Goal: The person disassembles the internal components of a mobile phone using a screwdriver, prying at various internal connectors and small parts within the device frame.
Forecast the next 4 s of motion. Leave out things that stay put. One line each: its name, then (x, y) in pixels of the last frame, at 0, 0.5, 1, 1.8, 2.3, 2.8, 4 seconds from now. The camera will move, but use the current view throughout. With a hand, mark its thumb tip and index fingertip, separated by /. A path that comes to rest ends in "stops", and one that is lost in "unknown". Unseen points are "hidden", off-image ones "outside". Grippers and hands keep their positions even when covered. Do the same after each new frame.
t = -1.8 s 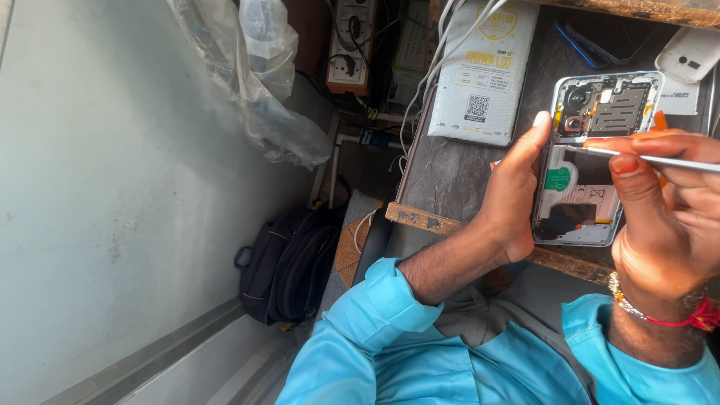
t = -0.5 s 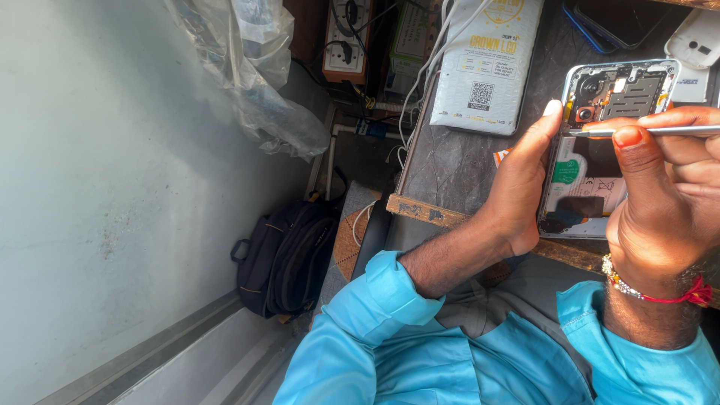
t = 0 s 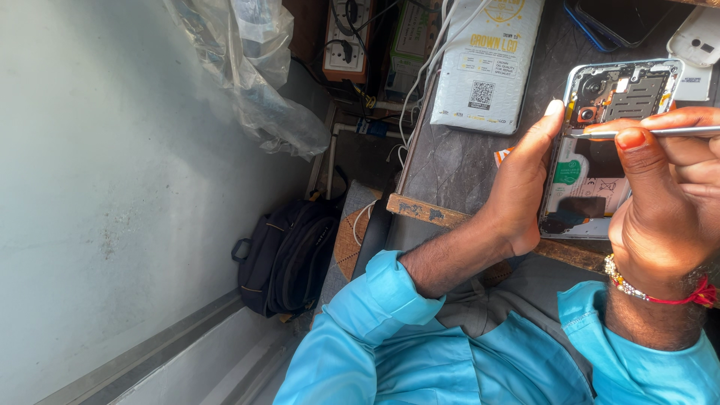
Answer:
opened smartphone with exposed internals: (606, 151) (608, 149) (607, 153) (596, 153) (590, 153) (587, 154) (597, 156)
thin metal pry tool: (664, 133) (664, 129) (660, 135) (698, 132) (703, 132) (699, 136) (708, 142)
right hand: (624, 144)/(614, 139) (632, 137)/(619, 136) (626, 140)/(616, 139) (616, 133)/(644, 136) (615, 134)/(647, 125) (611, 138)/(636, 134) (619, 143)/(645, 138)

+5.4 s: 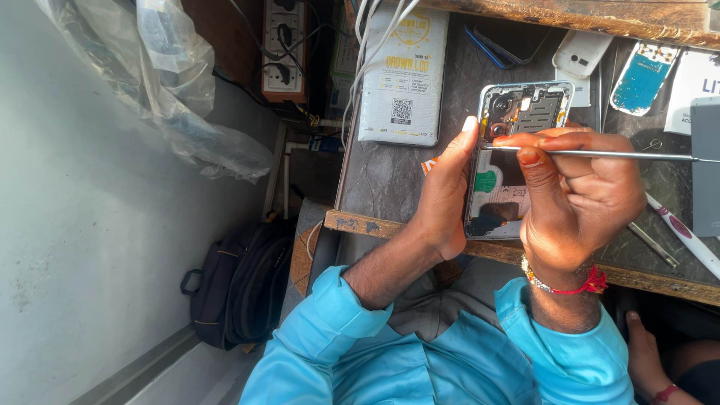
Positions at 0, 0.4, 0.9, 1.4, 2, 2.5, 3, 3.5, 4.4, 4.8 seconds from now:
opened smartphone with exposed internals: (513, 161) (515, 160) (527, 167) (529, 172) (531, 173) (509, 140) (501, 116) (499, 151) (523, 167) (527, 172)
thin metal pry tool: (600, 154) (597, 161) (605, 173) (594, 178) (594, 184) (529, 141) (518, 121) (519, 79) (687, 352) outside
left hand: (467, 125)/(521, 132) (468, 129)/(514, 130) (474, 136)/(521, 143) (476, 142)/(523, 150) (477, 142)/(522, 152) (474, 139)/(523, 144) (475, 144)/(521, 141) (477, 143)/(518, 133) (476, 129)/(552, 146) (476, 129)/(548, 149)
right hand: (530, 150)/(556, 145) (531, 143)/(553, 143) (547, 148)/(583, 155) (539, 152)/(567, 162) (539, 169)/(552, 167) (485, 149)/(501, 130) (476, 134)/(487, 146) (494, 126)/(498, 140) (703, 162)/(675, 200) (628, 318)/(620, 345)

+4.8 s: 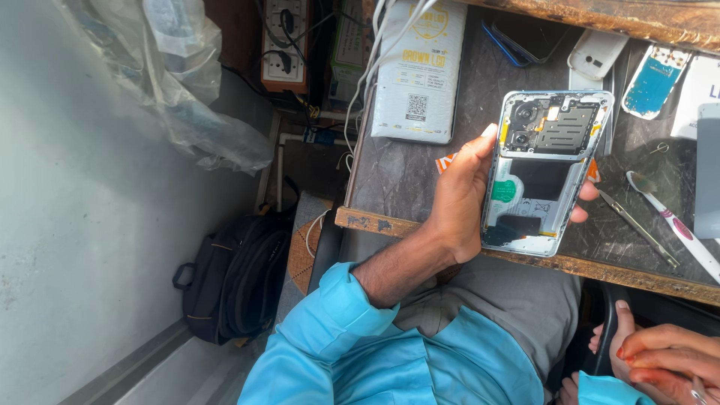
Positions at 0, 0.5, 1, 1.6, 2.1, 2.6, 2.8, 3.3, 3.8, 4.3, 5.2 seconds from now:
opened smartphone with exposed internals: (544, 172) (553, 175) (542, 178) (540, 188) (550, 192) stops
thin metal pry tool: (700, 397) (681, 355) (632, 246) (627, 154) (612, 143) (613, 139) (614, 142) (615, 146) (618, 147) stops
left hand: (494, 125)/(568, 148) (501, 127)/(576, 153) (485, 127)/(551, 138) (501, 138)/(552, 145) (505, 150)/(549, 158) (507, 150)/(549, 158) (506, 151)/(550, 161) stops
right hand: (615, 313)/(607, 339) (652, 330)/(629, 316) (561, 197)/(586, 192) (552, 153)/(575, 153) (555, 147)/(561, 149) (555, 147)/(569, 141) (556, 152)/(573, 148) (562, 153)/(581, 144) (558, 157)/(576, 155) (559, 160)/(579, 152) (567, 158)/(585, 156)

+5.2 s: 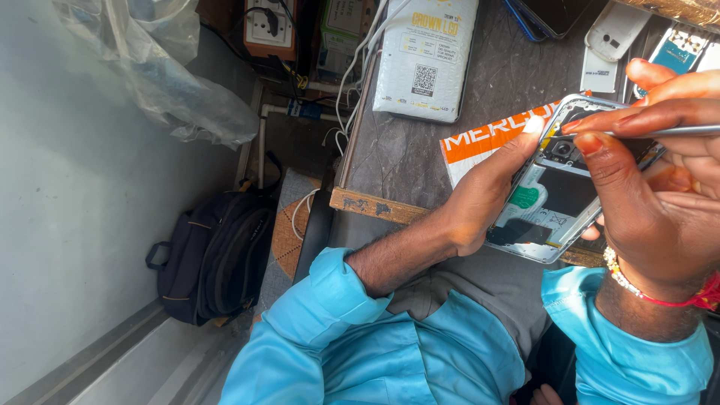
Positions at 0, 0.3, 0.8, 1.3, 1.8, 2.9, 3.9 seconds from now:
opened smartphone with exposed internals: (565, 179) (563, 180) (566, 181) (564, 181) (563, 182) (560, 181) (561, 149)
thin metal pry tool: (658, 133) (660, 137) (667, 136) (668, 134) (668, 134) (662, 134) (688, 175)
left hand: (525, 137)/(565, 146) (523, 135)/(562, 143) (522, 137)/(564, 151) (526, 139)/(571, 153) (531, 131)/(589, 151) (527, 129)/(588, 151) (505, 127)/(564, 127)
right hand: (596, 142)/(616, 140) (586, 146)/(602, 147) (592, 139)/(618, 138) (593, 140)/(607, 142) (592, 142)/(614, 137) (587, 142)/(611, 142) (605, 167)/(618, 147)

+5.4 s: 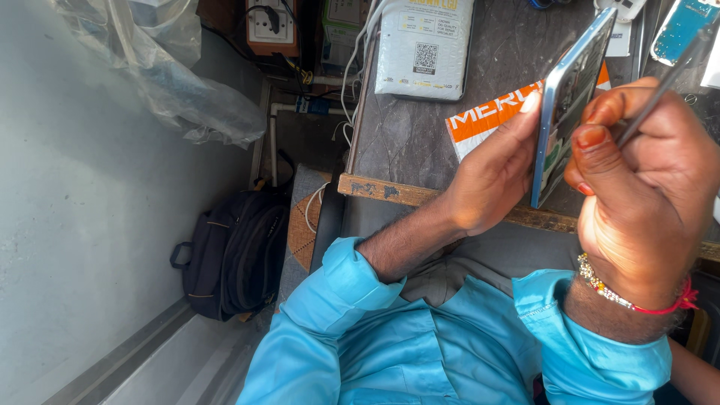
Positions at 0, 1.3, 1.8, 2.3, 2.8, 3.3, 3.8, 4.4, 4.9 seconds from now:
opened smartphone with exposed internals: (567, 110) (557, 128) (543, 128) (529, 122) (537, 127) (548, 135) stops
thin metal pry tool: (658, 92) hidden (676, 290) (652, 279) (684, 215) outside outside (718, 96) (693, 99)
left hand: (522, 113)/(567, 98) (476, 63)/(594, 95) (465, 62)/(588, 93) (460, 70)/(566, 97) (468, 66)/(574, 84) (478, 66)/(587, 95) (476, 67)/(587, 97) (476, 68)/(582, 97) (481, 73)/(579, 87)
right hand: (582, 121)/(595, 116) (614, 268)/(588, 286) (678, 285)/(655, 283) (588, 211)/(612, 216) (598, 161)/(619, 162) (640, 70)/(674, 83) (660, 55)/(685, 72) (645, 55)/(681, 70) (618, 74)/(651, 84)

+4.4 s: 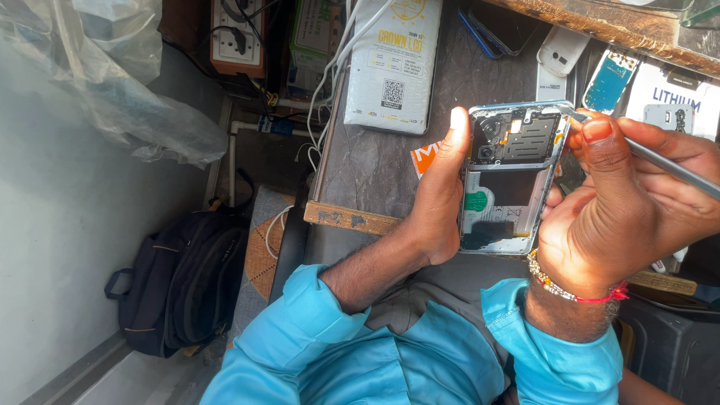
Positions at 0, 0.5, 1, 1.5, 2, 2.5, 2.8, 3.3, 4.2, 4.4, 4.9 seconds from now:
thin metal pry tool: (658, 161) (639, 161) (645, 165) (635, 166) (635, 164) (645, 162) (639, 165) (631, 160) (627, 152) (633, 156) (632, 137)
left hand: (453, 112)/(545, 147) (457, 117)/(541, 137) (453, 114)/(540, 145) (455, 115)/(540, 145) (451, 113)/(535, 143) (452, 116)/(537, 146) (451, 114)/(538, 144) (448, 114)/(532, 140) (448, 116)/(534, 143) (450, 116)/(537, 144) (469, 120)/(553, 148)
right hand: (601, 119)/(628, 134) (577, 132)/(604, 143) (604, 122)/(613, 143) (586, 125)/(600, 146) (572, 128)/(600, 145) (597, 119)/(613, 140) (579, 126)/(596, 138) (577, 130)/(602, 147) (575, 128)/(608, 140) (582, 132)/(609, 145) (598, 118)/(599, 100)

